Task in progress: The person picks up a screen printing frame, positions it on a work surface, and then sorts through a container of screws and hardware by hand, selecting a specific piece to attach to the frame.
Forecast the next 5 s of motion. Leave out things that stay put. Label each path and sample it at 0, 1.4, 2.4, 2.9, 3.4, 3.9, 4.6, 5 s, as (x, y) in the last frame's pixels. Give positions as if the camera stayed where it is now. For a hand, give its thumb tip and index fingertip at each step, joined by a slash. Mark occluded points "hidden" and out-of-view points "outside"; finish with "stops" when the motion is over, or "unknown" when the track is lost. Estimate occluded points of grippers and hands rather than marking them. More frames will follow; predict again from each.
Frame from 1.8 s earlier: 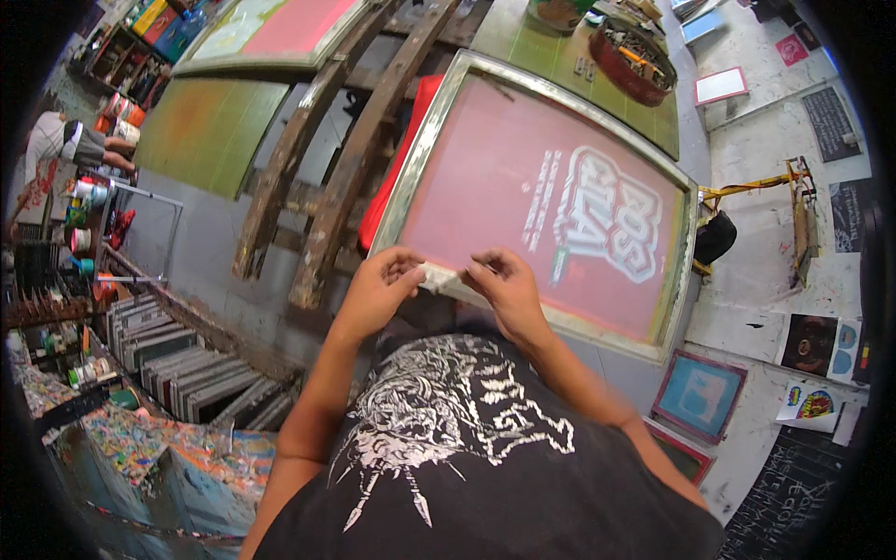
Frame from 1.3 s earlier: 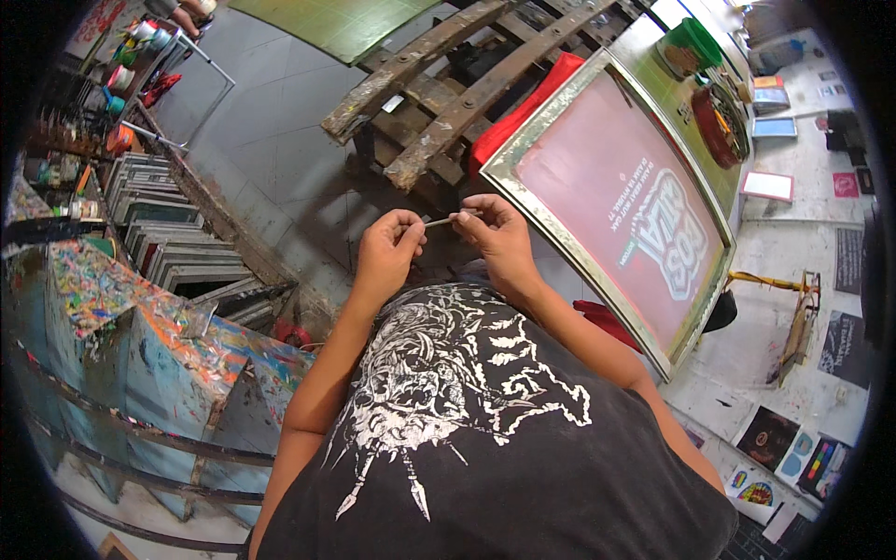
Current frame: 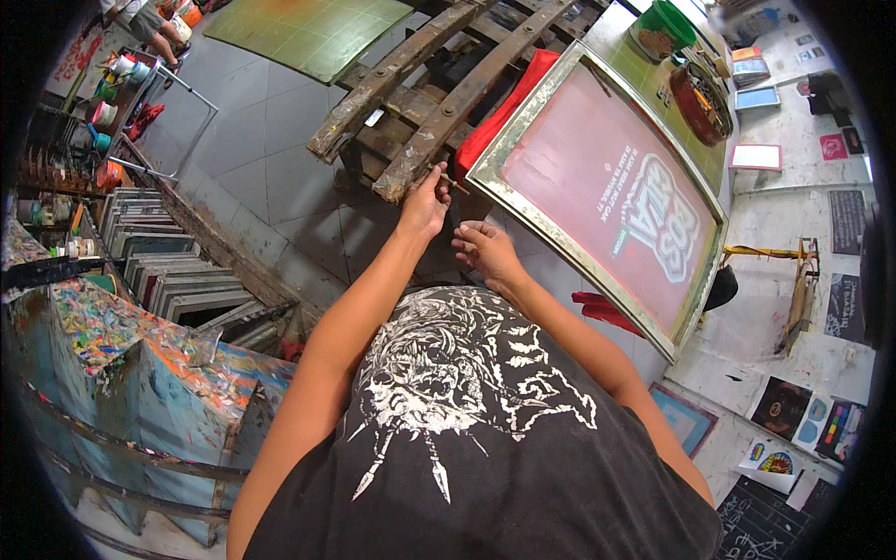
long dark metal bolt: (455, 183) (433, 216) (446, 217) (446, 219) (441, 218) (445, 219) (444, 214) (451, 207)
left hand: (435, 167)/(443, 164) (429, 205)/(438, 203) (442, 205)/(444, 214) (437, 204)/(436, 216) (436, 205)/(434, 218) (439, 201)/(436, 215) (436, 198)/(433, 212) (441, 202)/(440, 205)
right hand: (463, 228)/(459, 227) (442, 226)/(438, 230) (454, 227)/(448, 232) (456, 229)/(455, 227) (450, 224)/(448, 233) (456, 225)/(453, 232) (455, 219)/(449, 230) (463, 212)/(455, 226)

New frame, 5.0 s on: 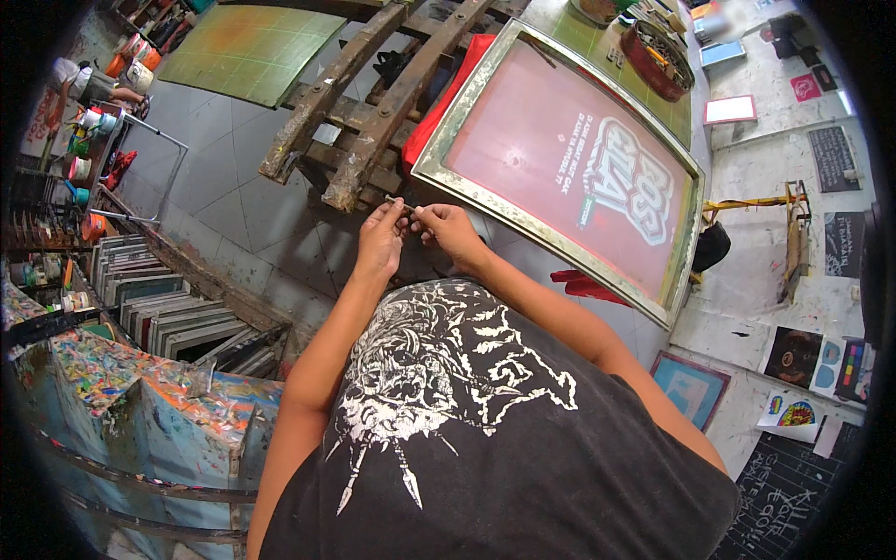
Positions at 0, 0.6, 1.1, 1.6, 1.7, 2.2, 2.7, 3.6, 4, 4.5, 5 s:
long dark metal bolt: (406, 206) (410, 197) (403, 174) (399, 172) (399, 172) (401, 185) (402, 194) (484, 163) (487, 165) (491, 166) (495, 167)
left hand: (395, 202)/(396, 206) (397, 188)/(395, 191) (388, 167)/(390, 165) (388, 164)/(390, 160) (388, 164)/(390, 160) (387, 179)/(389, 175) (390, 189)/(393, 185) (481, 149)/(473, 133) (469, 153)/(457, 131) (532, 183)/(519, 158) (624, 311)/(619, 305)
right hand: (418, 208)/(413, 224) (428, 205)/(420, 219) (433, 215)/(426, 230) (436, 214)/(428, 230) (436, 215)/(428, 230) (418, 194)/(408, 209) (410, 204)/(407, 207) (588, 237)/(581, 229) (662, 266)/(654, 258) (681, 309)/(674, 303) (706, 274)/(702, 268)

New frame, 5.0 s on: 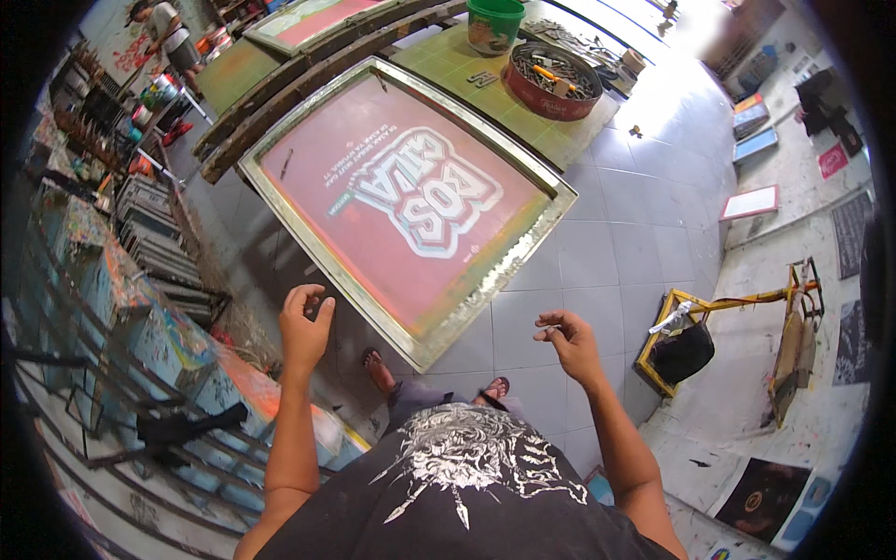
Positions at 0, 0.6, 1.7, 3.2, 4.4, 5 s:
long dark metal bolt: (381, 83) (381, 83) (351, 64) (453, 56) (514, 85) (534, 75)
left hand: (330, 302)/(324, 292) (366, 181)/(356, 188) (348, 68)/(349, 73) (450, 64)/(451, 67) (508, 85)/(505, 88) (535, 81)/(530, 84)
right hand: (547, 328)/(543, 318) (569, 203)/(567, 190) (482, 161)/(472, 138) (468, 70)/(454, 82) (520, 92)/(511, 102) (540, 93)/(533, 103)

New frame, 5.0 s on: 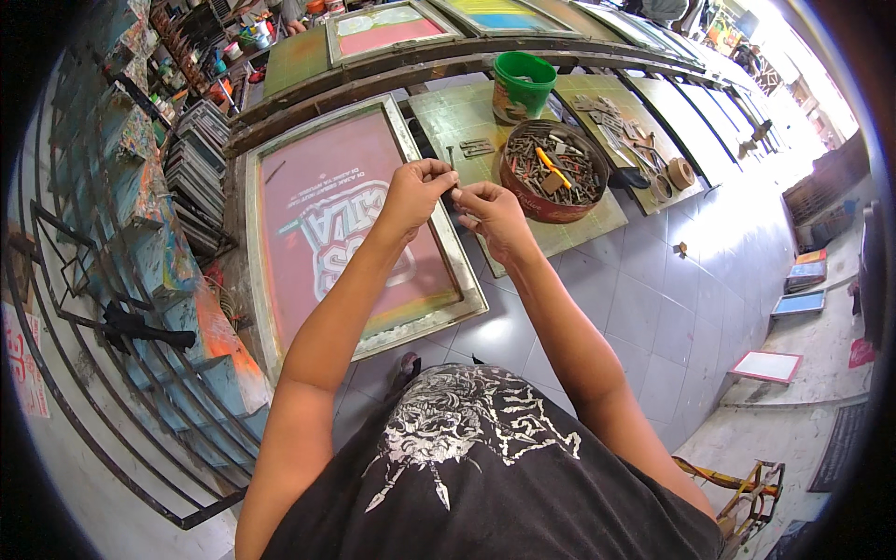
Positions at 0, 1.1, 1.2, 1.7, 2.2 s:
long dark metal bolt: (274, 169) (274, 169) (274, 169) (341, 173) (454, 187)
long dark metal bolt: (452, 165) (396, 199) (405, 198) (534, 266) (587, 335)
left hand: (457, 172)/(456, 173) (395, 191)/(396, 192) (405, 203)/(403, 202) (283, 173)/(280, 170) (452, 197)/(456, 195)
right hand: (460, 187)/(456, 195) (403, 181)/(404, 186) (408, 193)/(409, 198) (546, 252)/(539, 256) (599, 326)/(592, 328)

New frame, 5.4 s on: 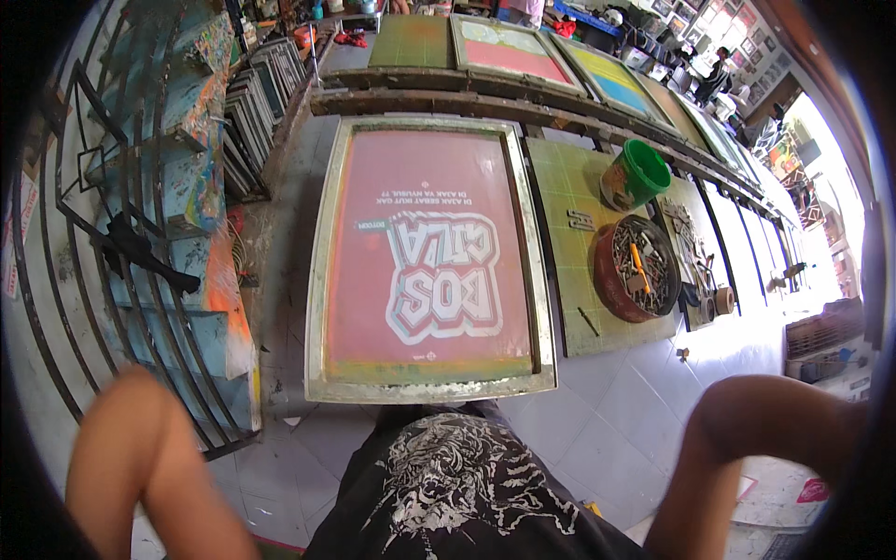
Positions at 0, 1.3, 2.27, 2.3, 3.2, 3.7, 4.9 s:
metal screen printing frame: (430, 252) (427, 34) (508, 204) (512, 202) (423, 224) (413, 240) (543, 287)
long dark metal bolt: hidden hidden (621, 370) (620, 373) (579, 352) stops
left hand: (58, 433)/(24, 319) (130, 14)/(113, 28) (250, 56)/(237, 13) (257, 64)/(246, 18) (210, 114)/(204, 68) (199, 147)/(176, 86) (553, 270)/(403, 115)
right hand: (852, 283)/(855, 267) (568, 215)/(549, 212) (634, 364)/(627, 369) (632, 365)/(626, 371) (590, 349)/(580, 352) (587, 352)/(580, 358) (596, 351)/(590, 362)

